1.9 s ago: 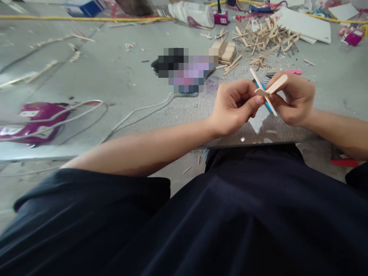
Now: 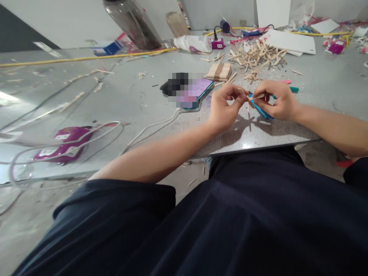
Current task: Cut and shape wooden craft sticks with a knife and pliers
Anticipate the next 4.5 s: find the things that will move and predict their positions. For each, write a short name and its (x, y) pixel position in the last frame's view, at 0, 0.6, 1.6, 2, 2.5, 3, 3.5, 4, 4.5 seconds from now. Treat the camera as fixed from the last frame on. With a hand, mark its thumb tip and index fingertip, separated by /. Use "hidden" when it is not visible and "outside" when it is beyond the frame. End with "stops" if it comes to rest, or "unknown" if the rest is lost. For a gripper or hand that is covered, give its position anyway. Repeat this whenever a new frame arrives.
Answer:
crossed wooden stick assembly: (249, 100) (248, 101) (250, 92) (248, 96) (249, 95) (252, 96) (275, 65) (273, 69) hidden
left hand: (245, 96)/(245, 97) (249, 93)/(244, 99) (250, 98)/(245, 89) (253, 102)/(248, 97) (259, 104)/(250, 98) (259, 107)/(252, 96) (242, 106)/(241, 85) (241, 105)/(241, 87) (241, 104)/(242, 92)
right hand: (250, 104)/(252, 99) (249, 105)/(252, 104) (255, 93)/(256, 94) (253, 99)/(253, 98) (255, 99)/(255, 99) (256, 99)/(259, 97) (276, 66)/(273, 67) (281, 70)/(276, 64) (272, 80)/(267, 69)

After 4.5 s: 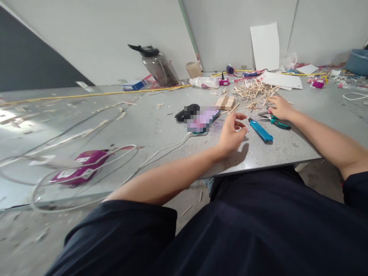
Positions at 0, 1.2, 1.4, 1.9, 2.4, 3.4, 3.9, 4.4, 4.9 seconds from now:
blue utility knife: (260, 130) (261, 132) (261, 133) (261, 132) (262, 104) (273, 90) (269, 96) stops
wooden craft stick: hidden hidden hidden hidden hidden (251, 119) (265, 129) (224, 127) (246, 120)
left hand: (244, 129)/(245, 119) (232, 114)/(232, 113) (229, 116)/(231, 114) (228, 118)/(229, 116) unknown
right hand: (269, 108)/(265, 100) (252, 128)/(255, 129) (252, 128)/(254, 128) (251, 133)/(255, 128) (259, 112)/(262, 108) (268, 96)/(269, 93) (265, 102)/(266, 98) stops

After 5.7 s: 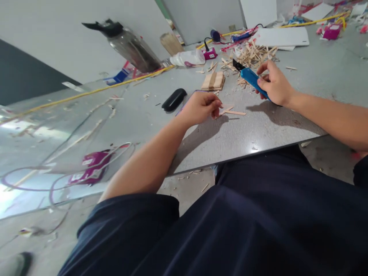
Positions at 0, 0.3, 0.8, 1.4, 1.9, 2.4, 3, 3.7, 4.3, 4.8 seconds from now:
blue utility knife: (252, 79) (259, 81) (262, 86) (261, 107) (271, 102) (285, 82) (275, 117) (254, 94) (260, 87) (259, 104)
wooden craft stick: (242, 120) (243, 133) (246, 131) (246, 129) (251, 132) (243, 126) (244, 131) (244, 134) (239, 133) (239, 127)
left hand: (221, 105)/(219, 111) (237, 129)/(240, 133) (238, 125)/(242, 126) (237, 129)/(241, 131) (244, 130)/(249, 131) (238, 122)/(242, 119) (239, 133)/(235, 134) (238, 127)/(235, 135) (232, 125)/(234, 132) (227, 121)/(232, 127)
right hand: (247, 79)/(255, 76) (246, 85)/(253, 76) (255, 77)/(249, 79) (247, 120)/(252, 105) (259, 118)/(261, 106) (273, 96)/(266, 78) (261, 141)/(246, 121) (251, 112)/(235, 94) (254, 102)/(240, 87) (250, 115)/(238, 108)

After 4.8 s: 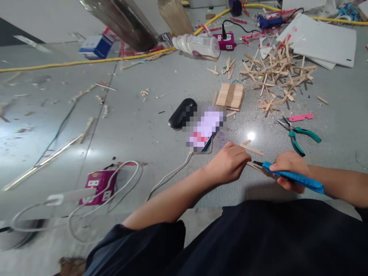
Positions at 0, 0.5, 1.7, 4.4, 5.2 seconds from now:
blue utility knife: (292, 177) (301, 173) (294, 178) stops
left hand: (247, 159)/(249, 163) (252, 161)/(254, 162) (254, 165)/(251, 163) (251, 167)/(251, 169) (251, 168)/(251, 170)
right hand: (279, 181)/(268, 172) (277, 172)/(275, 166) (273, 179)/(270, 172) (270, 180)/(272, 175) (269, 179)/(273, 174)

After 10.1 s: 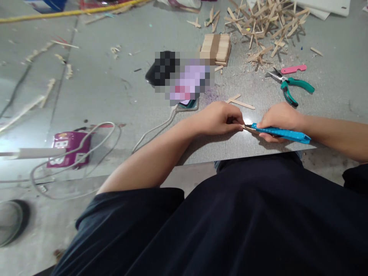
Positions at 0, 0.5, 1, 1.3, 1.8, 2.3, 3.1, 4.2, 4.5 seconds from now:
blue utility knife: (280, 133) (280, 133) (280, 133) (280, 133) (280, 134) (280, 134) (282, 135) (284, 135) (288, 125)
right hand: (258, 135)/(261, 135) (259, 136)/(263, 134) (258, 135)/(260, 132) (261, 135)/(258, 133) (260, 136)/(258, 135) (259, 136)/(257, 134) (261, 135)/(260, 136) (263, 136)/(257, 132) (265, 125)/(262, 121)

